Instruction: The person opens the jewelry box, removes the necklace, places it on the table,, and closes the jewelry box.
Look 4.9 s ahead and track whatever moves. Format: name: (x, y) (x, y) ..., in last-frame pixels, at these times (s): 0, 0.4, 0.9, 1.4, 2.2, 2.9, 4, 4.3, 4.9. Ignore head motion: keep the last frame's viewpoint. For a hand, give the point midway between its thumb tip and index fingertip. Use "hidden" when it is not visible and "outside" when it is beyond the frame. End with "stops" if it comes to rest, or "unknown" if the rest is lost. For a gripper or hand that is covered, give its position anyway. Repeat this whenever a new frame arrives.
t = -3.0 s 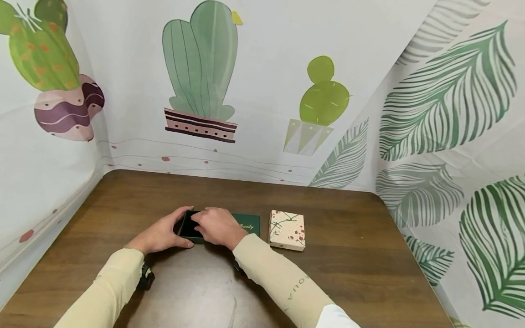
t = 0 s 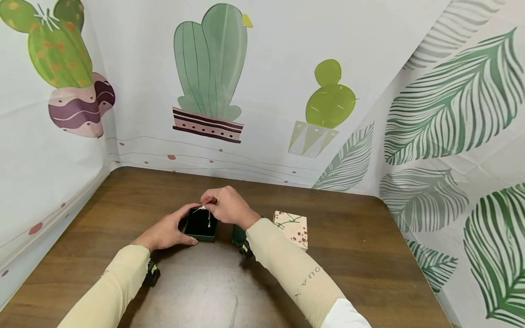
silver pendant necklace: (205, 209) (205, 209) (205, 209) (204, 209) (205, 211) (204, 224) (203, 219) (204, 214) (205, 208)
black velvet box insert: (200, 223) (200, 223) (200, 223) (200, 223) (200, 223) (200, 223) (200, 221) (201, 217) (201, 212)
left hand: (201, 225) (201, 226) (201, 226) (201, 226) (201, 226) (201, 226) (198, 224) (186, 211) (193, 209)
right hand: (204, 206) (204, 205) (203, 205) (204, 206) (205, 208) (214, 213) (214, 212) (215, 209) (216, 203)

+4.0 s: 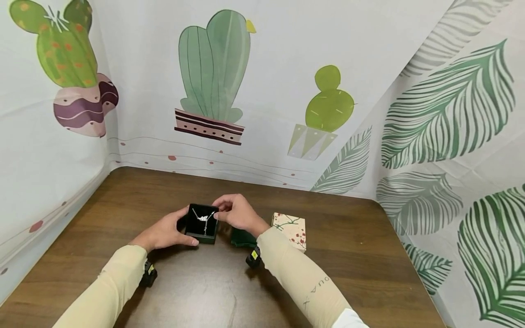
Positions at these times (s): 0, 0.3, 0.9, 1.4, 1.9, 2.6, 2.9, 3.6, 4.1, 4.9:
silver pendant necklace: (203, 219) (205, 214) (205, 208) (205, 204) (197, 197) (202, 194) (206, 192) (205, 186) (205, 184) (209, 179)
black velvet box insert: (202, 220) (202, 216) (203, 210) (200, 207) (200, 207) (207, 207) (208, 209) (208, 210) stops
left hand: (198, 224) (187, 210) (194, 209) (195, 210) (198, 210) (204, 206) (204, 208) (203, 211) stops
right hand: (214, 213) (215, 209) (217, 203) (202, 205) (205, 203) (206, 194) (207, 191) (207, 186) (207, 183) (210, 174)

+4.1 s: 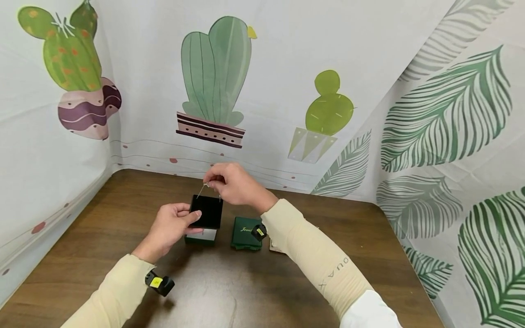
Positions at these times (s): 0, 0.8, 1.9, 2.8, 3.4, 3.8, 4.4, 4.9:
silver pendant necklace: (206, 186) (210, 181) (216, 171) (231, 171) (232, 168) (244, 164) (236, 178) (237, 182)
black velvet box insert: (206, 212) (206, 215) (209, 224) (203, 223) (198, 228) (194, 224) (186, 223) (185, 225)
left hand: (201, 213) (200, 215) (203, 224) (198, 226) (193, 229) (189, 228) (181, 227) (179, 228)
right hand: (208, 185) (211, 176) (219, 160) (230, 156) (238, 150) (241, 153) (237, 167) (237, 170)

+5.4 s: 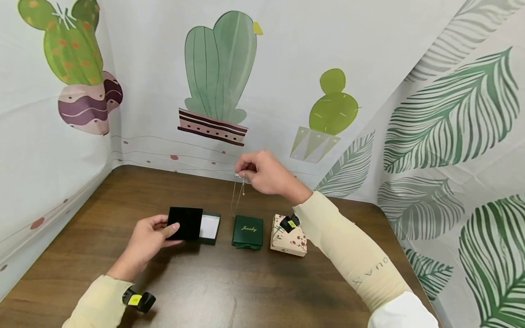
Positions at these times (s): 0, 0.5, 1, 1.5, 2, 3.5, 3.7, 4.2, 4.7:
silver pendant necklace: (239, 187) (238, 188) (237, 186) (241, 171) (226, 216) (220, 249) stops
black velvet box insert: (185, 224) (185, 223) (183, 223) (180, 224) (183, 227) (190, 228) (192, 224) (206, 219) (216, 218)
left hand: (179, 226) (179, 225) (178, 224) (175, 226) (177, 227) (185, 229) (186, 223) (202, 216) (197, 216)
right hand: (240, 176) (239, 178) (238, 173) (242, 164) (227, 213) (218, 248) (222, 227) (207, 224) (218, 221)

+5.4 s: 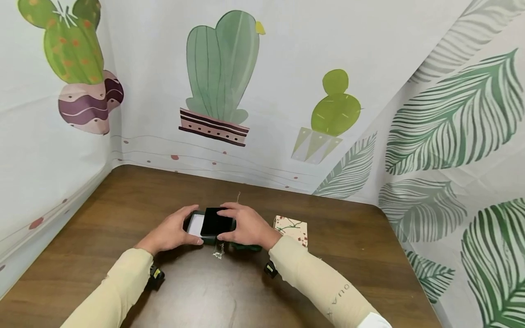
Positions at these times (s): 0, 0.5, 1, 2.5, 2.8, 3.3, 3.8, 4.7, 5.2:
black velvet box insert: (217, 222) (212, 222) (209, 223) (204, 224) stops
right hand: (219, 225) (214, 225) (210, 227) (205, 225) (215, 223) (213, 227) (212, 228) (238, 228) (248, 234)

